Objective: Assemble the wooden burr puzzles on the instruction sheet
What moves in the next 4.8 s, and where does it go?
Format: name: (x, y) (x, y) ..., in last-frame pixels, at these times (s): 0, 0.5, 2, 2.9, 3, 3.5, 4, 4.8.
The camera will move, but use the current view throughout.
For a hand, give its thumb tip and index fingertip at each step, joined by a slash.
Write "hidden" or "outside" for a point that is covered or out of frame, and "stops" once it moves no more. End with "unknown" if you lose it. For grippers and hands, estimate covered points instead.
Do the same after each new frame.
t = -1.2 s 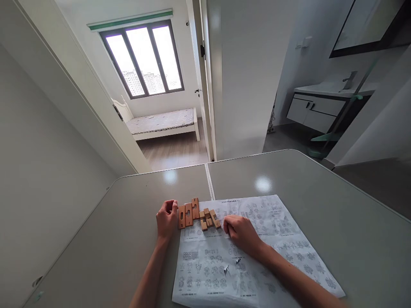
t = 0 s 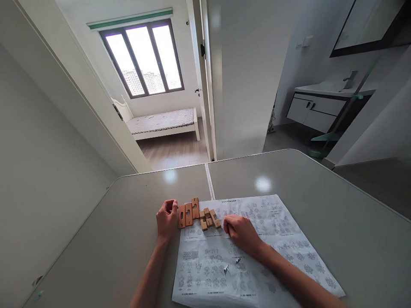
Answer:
flat wooden puzzle slat with oval slot: (182, 217) (182, 217) (182, 215) (182, 227) (181, 227) (180, 229) (180, 231) (161, 227)
left hand: (176, 201)/(177, 204) (176, 201)/(177, 204) (186, 207)/(184, 204) (179, 205)/(180, 211) (177, 205)/(180, 211) (183, 206)/(181, 218) (178, 206)/(175, 225) (155, 204)/(160, 214)

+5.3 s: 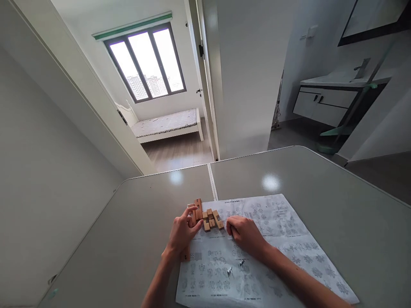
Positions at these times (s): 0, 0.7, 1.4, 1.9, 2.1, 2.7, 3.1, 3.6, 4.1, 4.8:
flat wooden puzzle slat with oval slot: (186, 251) (186, 254) (197, 261) (201, 260) (204, 252) (205, 251) (208, 237) (213, 233) (210, 209) (215, 212)
flat notched wooden puzzle slat: (198, 209) (200, 214) (216, 219) (222, 221) (222, 232) (219, 252) (216, 243) (224, 225) (220, 221) (222, 219)
left hand: (202, 220)/(199, 211) (205, 222)/(199, 217) (222, 236)/(215, 225) (212, 226)/(211, 225) (204, 215)/(205, 223) (199, 212)/(201, 218) (205, 216)/(207, 224) (217, 224)/(222, 225) (210, 216)/(215, 208) (213, 224)/(215, 208)
right hand: (236, 228)/(232, 237) (234, 228)/(231, 236) (222, 221)/(220, 230) (223, 220)/(225, 233) (222, 230)/(216, 239) (222, 257)/(222, 265) (220, 245)/(216, 255) (225, 223)/(225, 233) (221, 221)/(225, 232) (222, 218)/(224, 229)

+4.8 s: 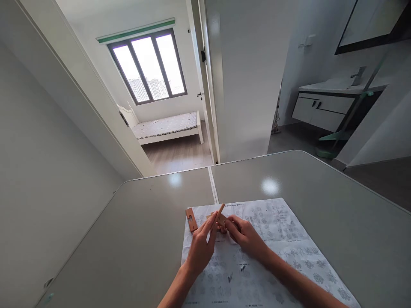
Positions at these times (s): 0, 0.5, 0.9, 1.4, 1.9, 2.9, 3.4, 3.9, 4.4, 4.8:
flat wooden puzzle slat with oval slot: (218, 215) (212, 211) (213, 213) (224, 222) (224, 221) (227, 213) stops
flat notched wooden puzzle slat: (224, 222) (221, 223) (223, 226) (220, 217) (220, 217) (226, 212) stops
left hand: (216, 227)/(218, 211) (206, 222)/(209, 210) (208, 222)/(211, 212) (218, 229)/(220, 222) (217, 229)/(221, 223) (194, 218)/(188, 216) (195, 217)/(191, 211) (196, 215)/(190, 225) (190, 210)/(188, 224) (197, 210)/(197, 215)
right hand: (225, 221)/(226, 233) (225, 230)/(229, 243) (226, 232)/(234, 247) (223, 229)/(229, 243) (223, 229)/(231, 243) (227, 220)/(228, 234) stops

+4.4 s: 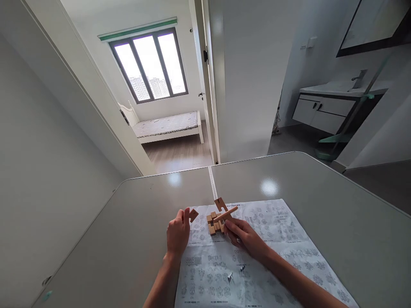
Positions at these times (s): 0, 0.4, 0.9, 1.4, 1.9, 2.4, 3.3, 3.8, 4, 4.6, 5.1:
flat wooden puzzle slat with oval slot: (225, 214) (226, 213) (226, 213) (227, 213) (226, 219) (226, 220) (226, 225) (222, 233) stops
flat notched wooden puzzle slat: (191, 217) (195, 215) (203, 216) (214, 219) (213, 222) (215, 220) (217, 224) (225, 231) (226, 233) (228, 236) (228, 235)
flat notched wooden puzzle slat: (224, 213) (225, 212) (225, 211) (224, 212) (223, 214) (222, 215) (221, 219) (222, 224) (223, 226) (223, 228) (222, 230)
left hand: (190, 209)/(187, 224) (196, 210)/(196, 214) (201, 213)/(204, 220) (204, 217)/(213, 220) (202, 217)/(210, 220) (207, 219)/(213, 225) (210, 220)/(216, 228) (219, 227)/(218, 235) (220, 227)/(219, 236) (219, 229)/(218, 236) (215, 224)/(220, 232)
right hand: (226, 221)/(227, 235) (227, 220)/(226, 234) (228, 219)/(228, 234) (228, 220)/(227, 232) (226, 225)/(225, 236) (226, 228)/(225, 240) (225, 234)/(224, 245) (224, 247)/(230, 259) (223, 248)/(232, 263) (223, 252)/(232, 262) (221, 260)/(228, 272)

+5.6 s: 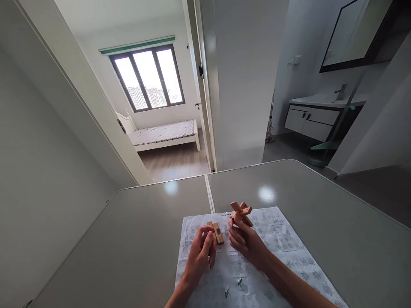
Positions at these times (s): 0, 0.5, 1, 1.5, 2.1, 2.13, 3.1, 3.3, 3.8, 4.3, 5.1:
flat wooden puzzle slat with oval slot: (241, 214) (261, 208) stops
flat notched wooden puzzle slat: (242, 213) (259, 208) stops
flat notched wooden puzzle slat: (241, 214) (260, 209) stops
small notched light wooden block: (218, 233) (218, 233) (218, 233) (218, 233) (219, 236) (219, 236) (224, 229) (223, 233) (223, 236) (221, 237) (222, 243)
small notched light wooden block: (211, 227) (211, 227) (211, 227) (211, 227) (212, 237) (212, 237) (214, 234) (215, 234) (217, 235) (215, 236) (224, 249)
small notched light wooden block: (204, 231) (204, 231) (204, 231) (204, 231) (207, 242) (207, 242) (208, 246) stops
left hand: (212, 232)/(216, 234) (220, 237)/(222, 244) (211, 238)/(214, 236) (211, 248)/(210, 225) (213, 247)/(213, 227) (213, 247)/(213, 227) (215, 244)/(213, 227) (214, 246)/(214, 227) (218, 246)/(217, 229) (219, 245)/(215, 229) (225, 256)/(222, 238)
right hand: (235, 217)/(232, 228) (254, 203)/(253, 211) (247, 207)/(250, 215) (225, 237)/(221, 226) (224, 248)/(216, 228) (224, 248)/(216, 228) (220, 238)/(221, 217) (218, 244)/(218, 223) (218, 241)/(223, 236) (220, 235)/(226, 239) (225, 228)/(234, 245)

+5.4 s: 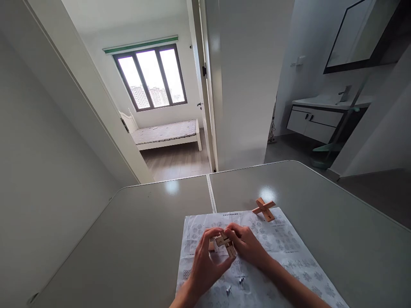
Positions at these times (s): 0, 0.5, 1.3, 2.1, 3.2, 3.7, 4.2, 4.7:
small notched light wooden block: (223, 240) (222, 239) (223, 238) (224, 240) (224, 246) (225, 243) (215, 232) (200, 218)
small notched light wooden block: (229, 245) (228, 246) (228, 244) (229, 246) (226, 254) (227, 254) (216, 235) (202, 221)
left hand: (228, 255)/(222, 235) (229, 254)/(222, 235) (230, 255)/(218, 231) (230, 259)/(220, 234) (220, 239)/(223, 244) (219, 238)/(222, 245) (226, 246)/(216, 225) (209, 223)/(202, 215)
right hand: (225, 229)/(227, 241) (225, 233)/(229, 243) (227, 231)/(229, 244) (228, 234)/(231, 245) (224, 239)/(230, 249) (225, 238)/(231, 250) (226, 232)/(226, 247) (221, 253)/(214, 239)

